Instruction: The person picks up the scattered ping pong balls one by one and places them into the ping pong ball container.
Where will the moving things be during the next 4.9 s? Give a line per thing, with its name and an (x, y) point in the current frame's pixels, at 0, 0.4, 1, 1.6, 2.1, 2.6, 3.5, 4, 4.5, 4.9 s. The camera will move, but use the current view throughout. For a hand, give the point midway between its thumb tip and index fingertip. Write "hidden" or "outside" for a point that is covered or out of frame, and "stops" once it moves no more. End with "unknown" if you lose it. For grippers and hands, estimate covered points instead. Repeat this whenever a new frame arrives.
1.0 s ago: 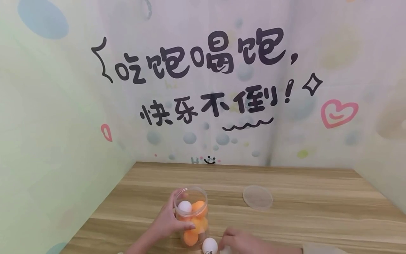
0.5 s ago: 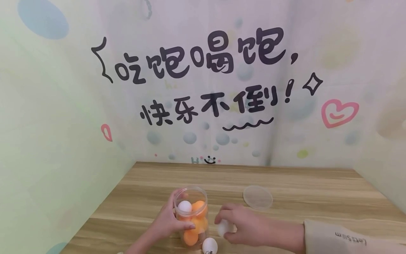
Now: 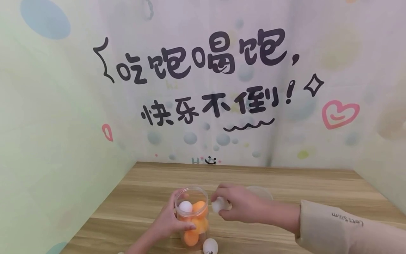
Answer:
white ping pong ball: (219, 205) (207, 195) (189, 213) stops
white ping pong ball with black logo: (211, 247) (211, 247) (211, 247) (211, 247) (211, 247) (211, 247) (217, 232) (218, 199) (208, 190) (198, 192)
right hand: (216, 208) (205, 196) (204, 190) (213, 214) (208, 242) (208, 249) (214, 233) (215, 200) (204, 191) (197, 193)

